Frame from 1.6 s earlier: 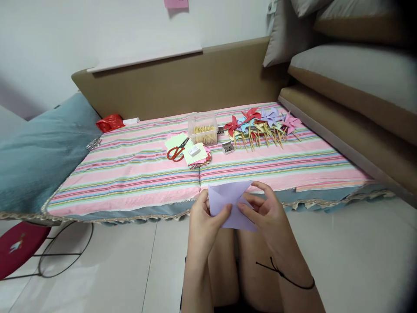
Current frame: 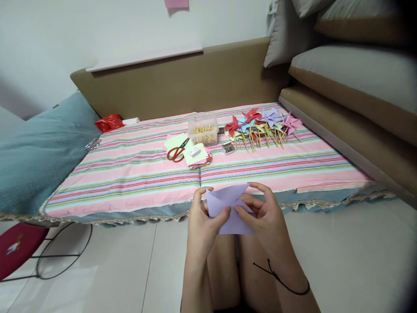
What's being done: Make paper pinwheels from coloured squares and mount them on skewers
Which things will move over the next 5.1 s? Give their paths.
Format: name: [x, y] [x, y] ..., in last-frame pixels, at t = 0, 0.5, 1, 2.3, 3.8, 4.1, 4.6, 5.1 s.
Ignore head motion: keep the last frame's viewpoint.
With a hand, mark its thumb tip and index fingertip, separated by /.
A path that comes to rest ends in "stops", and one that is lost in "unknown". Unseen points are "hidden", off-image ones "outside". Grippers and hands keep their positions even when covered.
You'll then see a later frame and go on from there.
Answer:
purple paper pinwheel: [232, 208] [235, 213] [236, 228] [235, 217] stops
left hand: [233, 206]/[213, 192] [204, 193]/[204, 191] [222, 214]/[217, 200] [232, 210]/[228, 207] [233, 210]/[217, 196] [232, 210]/[218, 194] [232, 211]/[220, 194] [235, 212]/[220, 193]
right hand: [236, 205]/[247, 186] [239, 209]/[249, 188] [237, 221]/[242, 197] [237, 214]/[245, 190] [237, 210]/[245, 188] [235, 211]/[245, 188] [236, 210]/[246, 187] [236, 213]/[245, 190]

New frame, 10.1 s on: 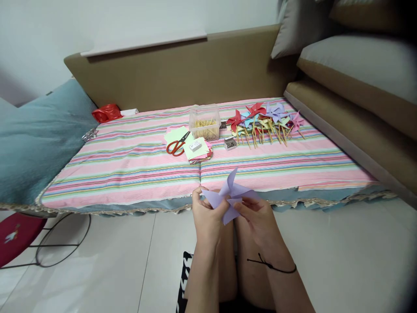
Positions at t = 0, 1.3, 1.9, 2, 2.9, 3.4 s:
purple paper pinwheel: [229, 196] [230, 196] [232, 196] [232, 196] [235, 196] [237, 204]

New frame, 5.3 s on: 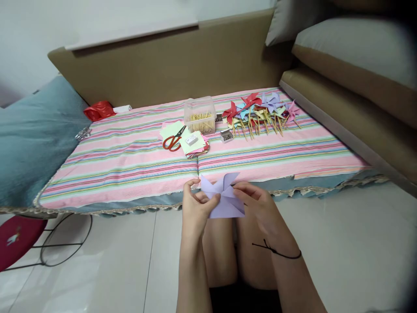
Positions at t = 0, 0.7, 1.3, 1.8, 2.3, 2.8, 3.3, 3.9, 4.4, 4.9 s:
purple paper pinwheel: [222, 196] [229, 211] [229, 215] [230, 215] [230, 215] [225, 199] [228, 199] [224, 194] [217, 185] [223, 184]
left hand: [221, 193]/[200, 183] [229, 207]/[213, 191] [228, 215]/[216, 195] [229, 213]/[216, 194] [229, 212]/[216, 194] [223, 195]/[203, 188] [226, 197]/[207, 188] [224, 192]/[201, 184] [216, 183]/[196, 182] [221, 186]/[200, 186]

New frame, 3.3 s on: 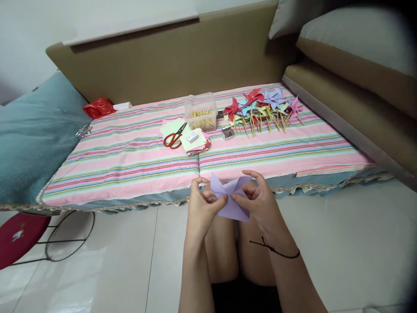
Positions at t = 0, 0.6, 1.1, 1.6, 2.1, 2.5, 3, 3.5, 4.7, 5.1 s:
purple paper pinwheel: [229, 197] [226, 192] [219, 182] [225, 181] [230, 183] [230, 183] [232, 183] [230, 200] [225, 193] [212, 179]
left hand: [228, 194]/[208, 185] [225, 190]/[202, 181] [218, 181]/[197, 180] [223, 184]/[201, 183] [228, 184]/[205, 182] [231, 185]/[208, 180] [233, 186]/[209, 180] [229, 200]/[212, 182] [226, 194]/[207, 181] [212, 177]/[197, 175]
right hand: [231, 194]/[242, 173] [242, 179]/[242, 171] [236, 191]/[226, 181] [228, 188]/[227, 184] [231, 186]/[232, 182] [233, 187]/[235, 182] [235, 185]/[238, 180] [230, 202]/[229, 197] [227, 194]/[228, 197] [237, 157]/[235, 159]

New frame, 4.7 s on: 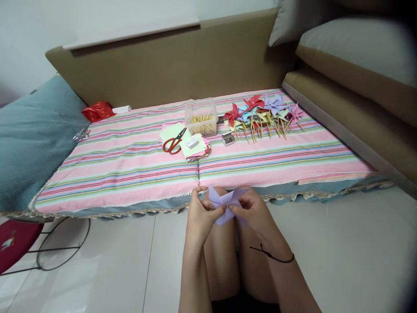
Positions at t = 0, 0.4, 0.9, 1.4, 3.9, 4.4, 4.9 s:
purple paper pinwheel: [227, 204] [213, 189] [210, 185] [208, 185] [214, 192] [213, 192] [207, 187]
left hand: [228, 205]/[208, 191] [213, 186]/[198, 184] [208, 181]/[199, 183] [206, 181]/[196, 183] [214, 189]/[196, 185] [214, 188]/[196, 185] [207, 183]/[193, 184]
right hand: [229, 205]/[230, 208] [239, 165]/[237, 167] [228, 140]/[225, 144] [228, 140]/[226, 143] unknown

